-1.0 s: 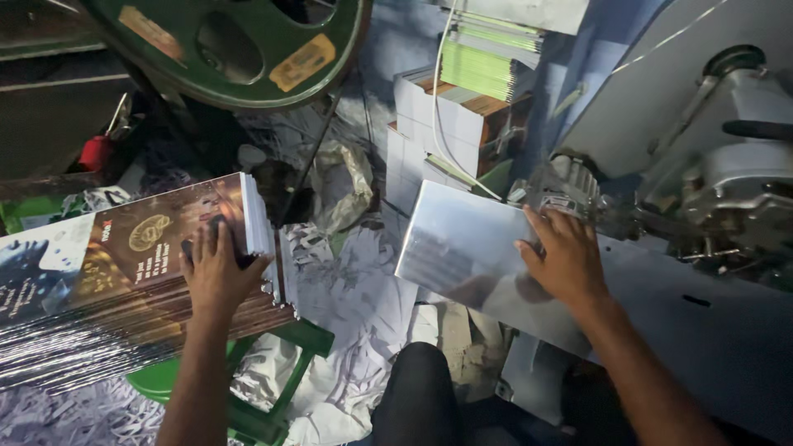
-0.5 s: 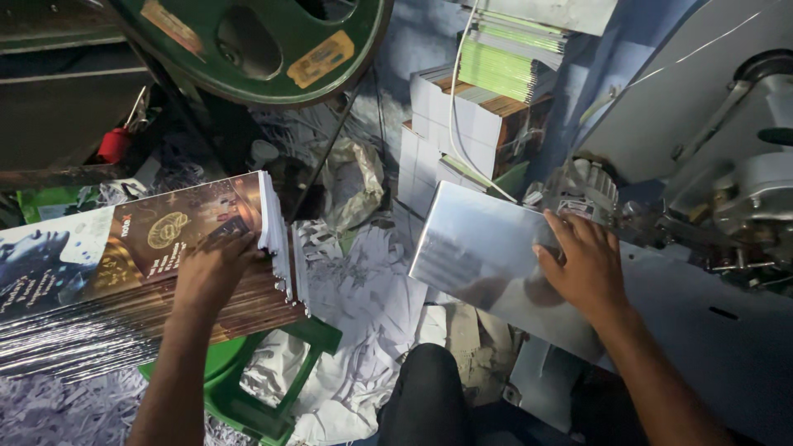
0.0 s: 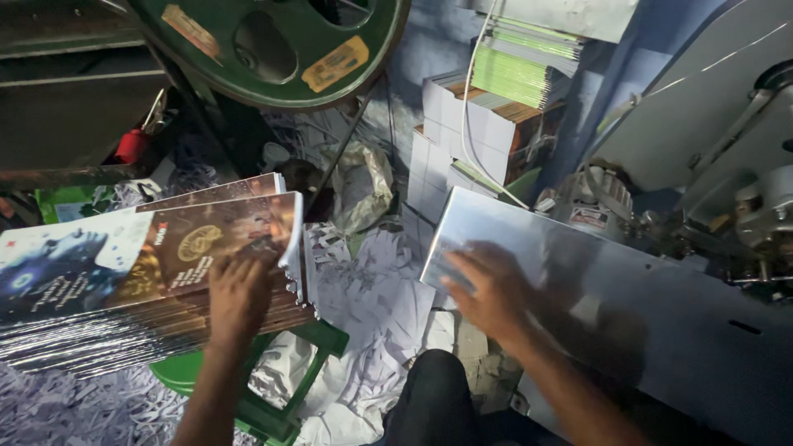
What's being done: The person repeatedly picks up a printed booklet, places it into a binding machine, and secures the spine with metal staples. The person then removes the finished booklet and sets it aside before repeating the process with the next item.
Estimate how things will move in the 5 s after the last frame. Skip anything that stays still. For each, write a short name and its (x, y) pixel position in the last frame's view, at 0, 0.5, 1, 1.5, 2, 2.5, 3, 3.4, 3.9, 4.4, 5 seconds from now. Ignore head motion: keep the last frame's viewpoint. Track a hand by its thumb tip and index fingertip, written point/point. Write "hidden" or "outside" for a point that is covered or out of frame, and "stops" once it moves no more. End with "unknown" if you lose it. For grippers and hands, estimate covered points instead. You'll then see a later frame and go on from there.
blue and brown printed booklet: (136, 256) (201, 264) (242, 256) (253, 254) (252, 252) (255, 250) (335, 253) (371, 249) (388, 240) (390, 214) (355, 223)
left hand: (275, 270)/(273, 255) (342, 312)/(343, 285) (333, 230)/(330, 210) (338, 206)/(338, 196) (325, 206)/(322, 196) (321, 202)/(314, 191) (357, 205)/(334, 204) (308, 200)/(282, 215) (249, 215)/(243, 220) (190, 254)/(184, 213) (142, 156)/(127, 139)
right hand: (446, 281)/(450, 255) (347, 266)/(341, 260) (391, 260)/(388, 244) (398, 262)/(395, 244) (396, 266)/(407, 234) (396, 279)/(395, 269) (498, 277)/(490, 263) (553, 277)/(543, 268) (571, 273)/(560, 264) (585, 250)/(572, 248) (634, 244)/(611, 244)

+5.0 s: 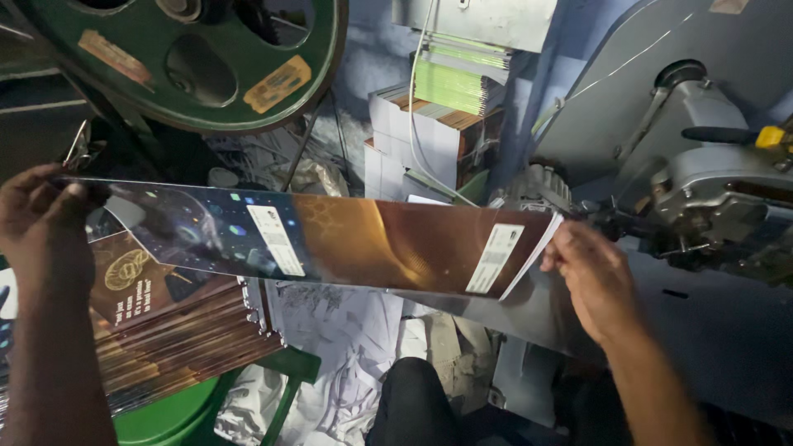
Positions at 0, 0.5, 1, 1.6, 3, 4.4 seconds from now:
blue and brown printed booklet: (310, 239) (299, 243) (318, 222) (356, 201) (402, 242) (505, 285)
left hand: (77, 191)/(58, 174) (65, 171)/(42, 150) (120, 134)/(101, 117) (189, 89)/(182, 68) (280, 153)/(278, 137) (366, 202)/(370, 189)
right hand: (569, 233)/(552, 235) (535, 277)/(519, 262) (531, 267)/(518, 247) (543, 264)/(534, 259) (567, 257)/(567, 258) (699, 297)/(723, 274)

